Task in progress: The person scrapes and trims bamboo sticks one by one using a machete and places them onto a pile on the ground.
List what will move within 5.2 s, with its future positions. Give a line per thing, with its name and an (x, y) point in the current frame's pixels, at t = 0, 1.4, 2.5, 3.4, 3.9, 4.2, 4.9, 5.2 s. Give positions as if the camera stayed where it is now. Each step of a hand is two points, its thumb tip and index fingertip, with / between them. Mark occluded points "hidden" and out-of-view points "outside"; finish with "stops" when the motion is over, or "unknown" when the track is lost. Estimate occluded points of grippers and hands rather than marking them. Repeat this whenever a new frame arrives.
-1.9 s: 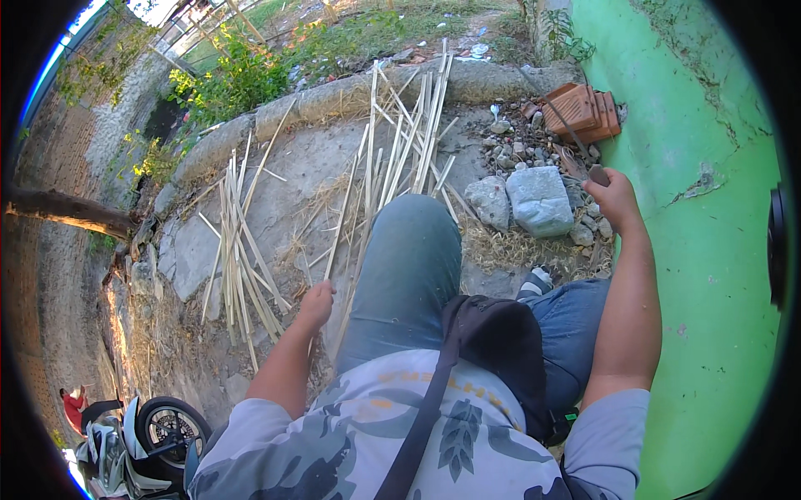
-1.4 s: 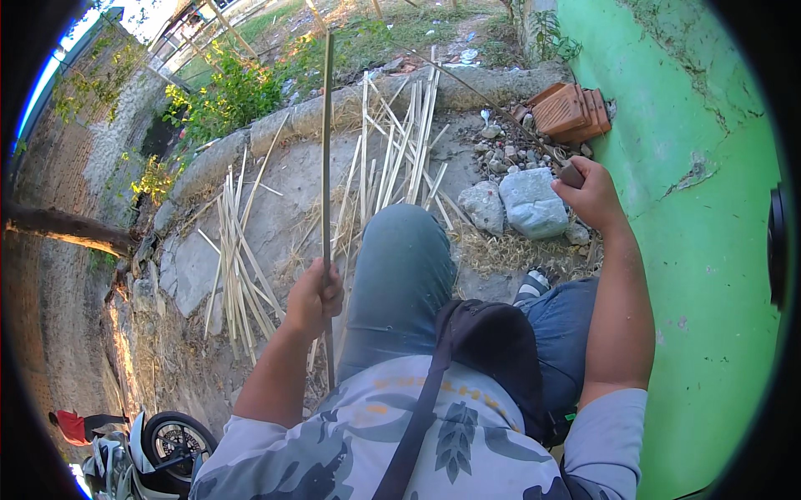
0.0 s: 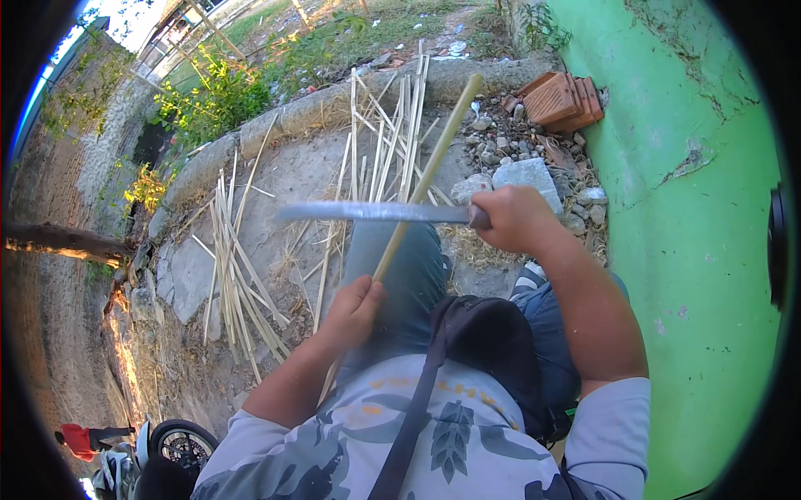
machete: (388, 212) (409, 180) (401, 158) (429, 140) (417, 137) (447, 113) (496, 115) (482, 95)
bamboo stick: (398, 235) (435, 222) (437, 208) (442, 227) (442, 216) (445, 223) (439, 229) (444, 220)
left hand: (380, 285)/(381, 296) (423, 252)/(424, 265) (418, 255)/(416, 267) (425, 270)/(419, 282) (419, 272)/(414, 284) (422, 278)/(415, 288) (422, 288)/(416, 298) (416, 273)/(417, 288)
right hand: (483, 222)/(489, 213) (506, 206)/(504, 200) (501, 196)/(501, 190) (516, 185)/(521, 182) (515, 183)/(519, 180) (525, 179)/(527, 174) (535, 176)/(538, 171) (540, 170)/(547, 162)

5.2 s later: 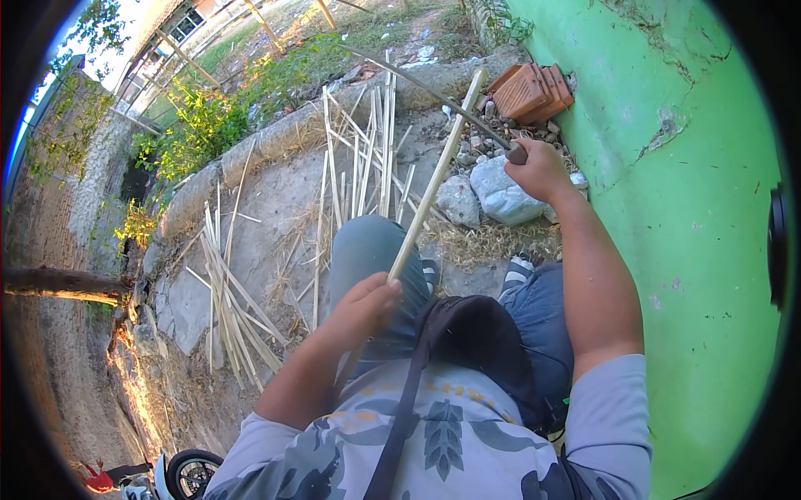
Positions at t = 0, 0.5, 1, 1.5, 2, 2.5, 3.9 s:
machete: (441, 99) (465, 68) (472, 54) (413, 97) (394, 133) (374, 205) (359, 236)
bamboo stick: (416, 226) (403, 233) (402, 233) (403, 226) (399, 220) (403, 232) (407, 243)
left hand: (394, 281)/(398, 296) (383, 276)/(391, 288) (379, 270)/(389, 284) (370, 265)/(396, 278) (367, 263)/(385, 285) (375, 269)/(382, 292) (392, 285)/(390, 293)
right hand: (507, 164)/(514, 155) (511, 150)/(520, 147) (513, 144)/(524, 145) (491, 166)/(506, 157) (488, 181)/(496, 169) (477, 203)/(481, 193) (456, 224)/(459, 220)

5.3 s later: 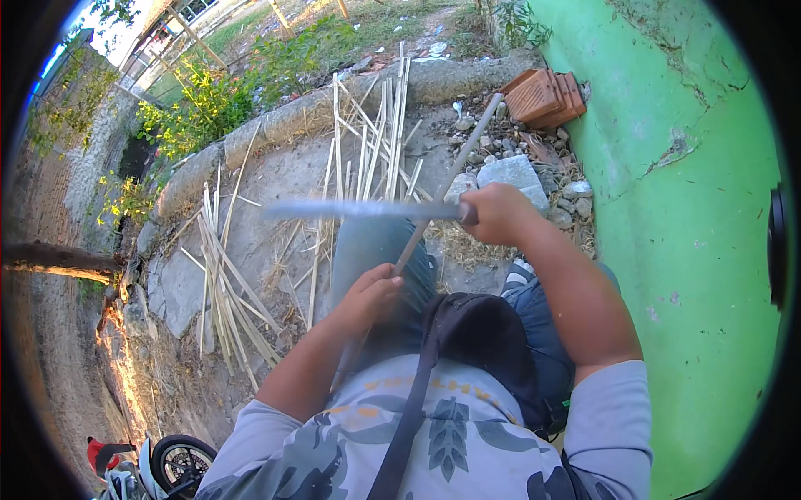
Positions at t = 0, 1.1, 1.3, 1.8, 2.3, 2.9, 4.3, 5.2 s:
machete: (373, 209) (391, 188) (393, 190) (391, 189) (381, 203) (378, 184) (408, 100) (468, 82)
bamboo stick: (416, 237) (422, 235) (419, 234) (417, 225) (409, 223) (408, 228) (415, 221) (423, 222)
left hand: (400, 279)/(396, 285) (398, 274)/(400, 287) (395, 272)/(398, 287) (384, 266)/(389, 284) (377, 261)/(383, 282) (384, 259)/(385, 280) (383, 270)/(388, 282) (392, 274)/(396, 279)
right hand: (474, 212)/(475, 208) (486, 204)/(487, 195) (487, 206)/(489, 198) (489, 194)/(494, 187) (479, 213)/(482, 204) (472, 207)/(474, 201) (479, 181)/(489, 173) (484, 174)/(479, 157)

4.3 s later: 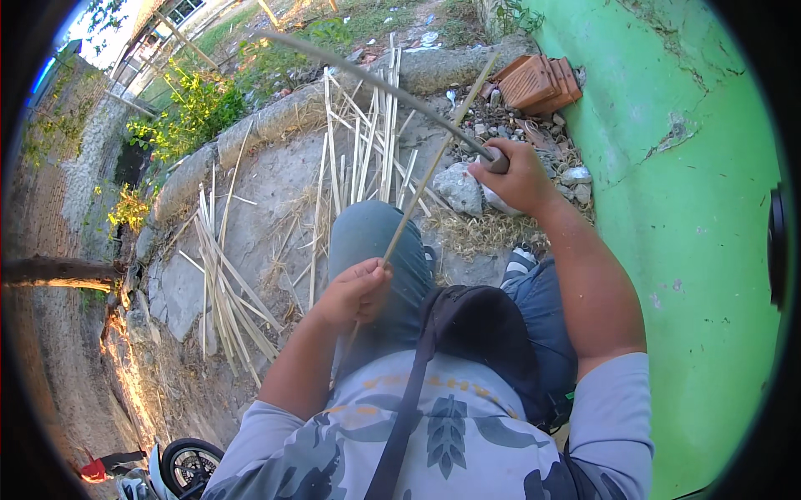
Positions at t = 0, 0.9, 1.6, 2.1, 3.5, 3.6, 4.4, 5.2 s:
machete: (394, 91) (455, 70) (450, 70) (451, 62) (380, 169) (380, 169) (386, 171) (387, 178)
right hand: (472, 171)/(482, 161) (476, 163)/(470, 146) (486, 155)/(486, 145) (493, 151)/(495, 143) (485, 175)/(487, 166) (485, 176)/(488, 166) (487, 181)/(492, 171) (478, 192)/(490, 174)

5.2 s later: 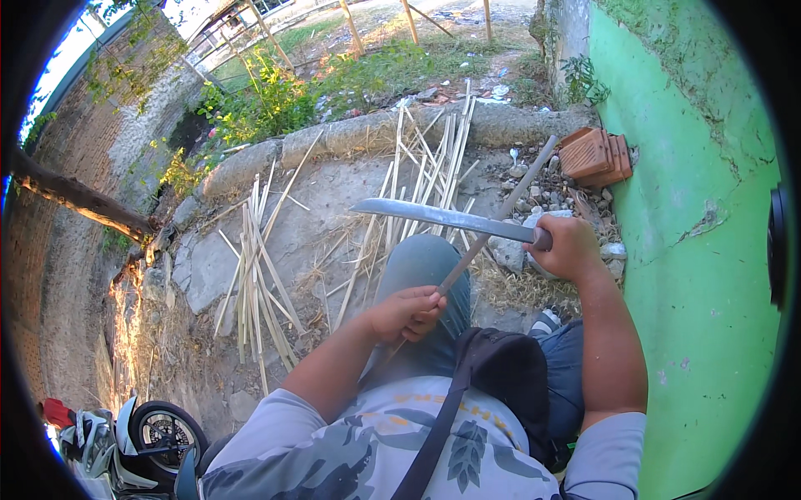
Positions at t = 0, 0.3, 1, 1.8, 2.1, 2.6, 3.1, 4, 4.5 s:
machete: (453, 219) (437, 229) (432, 225) (415, 245) (424, 222) (432, 225) (435, 207) (486, 182) (499, 155)
left hand: (436, 293)/(440, 306) (437, 302)/(436, 307) (442, 302)/(440, 298) (441, 305)/(436, 298) (444, 306)/(439, 298) (446, 312)/(439, 299) (444, 315)/(438, 299) (446, 329)/(441, 305) (445, 314)/(439, 303)
right hand: (529, 248)/(542, 235) (524, 252)/(531, 244) (520, 250)/(525, 244) (509, 260)/(513, 254) (515, 246)/(518, 246) (514, 251)/(517, 248) (515, 250)/(519, 246) (534, 244)/(535, 240) (545, 229)/(550, 224)

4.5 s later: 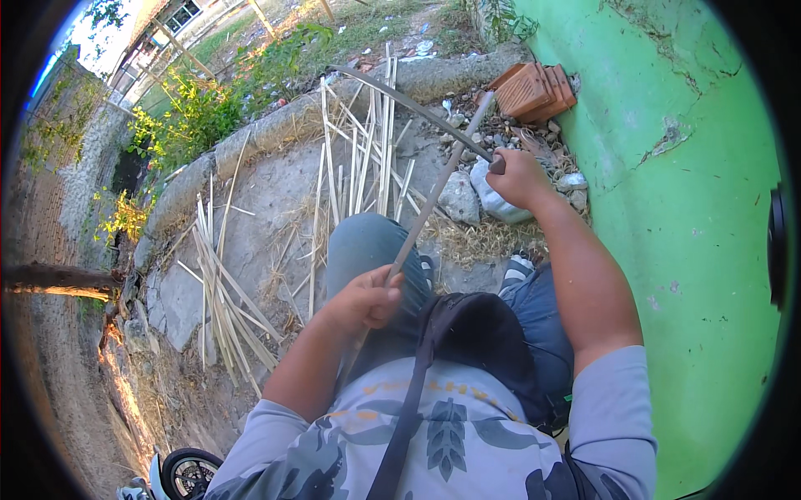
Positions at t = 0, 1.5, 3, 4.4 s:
machete: (419, 109) (379, 188) (382, 157) (382, 152)
bamboo stick: (411, 240) (418, 214) (405, 223) (415, 221)
left hand: (397, 294)/(390, 282) (384, 261)/(390, 284) (361, 261)/(376, 282) (378, 245)/(399, 280)
right hand: (488, 175)/(493, 169) (489, 192)/(491, 182) (478, 187)/(485, 183) (471, 190)/(478, 183)

